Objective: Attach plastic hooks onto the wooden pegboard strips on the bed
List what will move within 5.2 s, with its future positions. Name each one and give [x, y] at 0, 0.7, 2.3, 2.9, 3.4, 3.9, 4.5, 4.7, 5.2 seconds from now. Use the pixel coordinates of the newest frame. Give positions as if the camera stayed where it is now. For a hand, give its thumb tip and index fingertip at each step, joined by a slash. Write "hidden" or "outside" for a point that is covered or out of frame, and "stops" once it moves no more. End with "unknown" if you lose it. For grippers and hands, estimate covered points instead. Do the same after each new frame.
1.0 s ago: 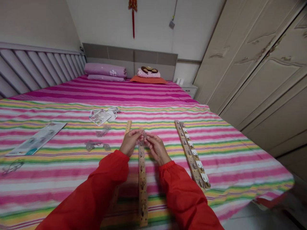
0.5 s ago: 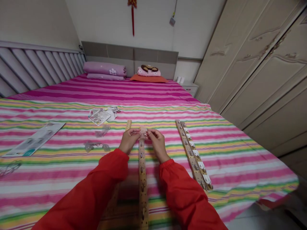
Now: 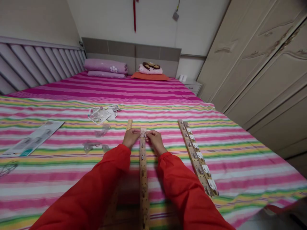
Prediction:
wooden pegboard strip with clear hooks: [143, 175] [143, 175] [143, 175] [143, 175] [144, 171] [145, 170] [179, 160] [183, 159] [185, 157]
left hand: [143, 133]/[140, 131] [141, 134]/[141, 133] [144, 136]/[143, 131] [91, 157]/[96, 162] [93, 161]/[93, 169] stops

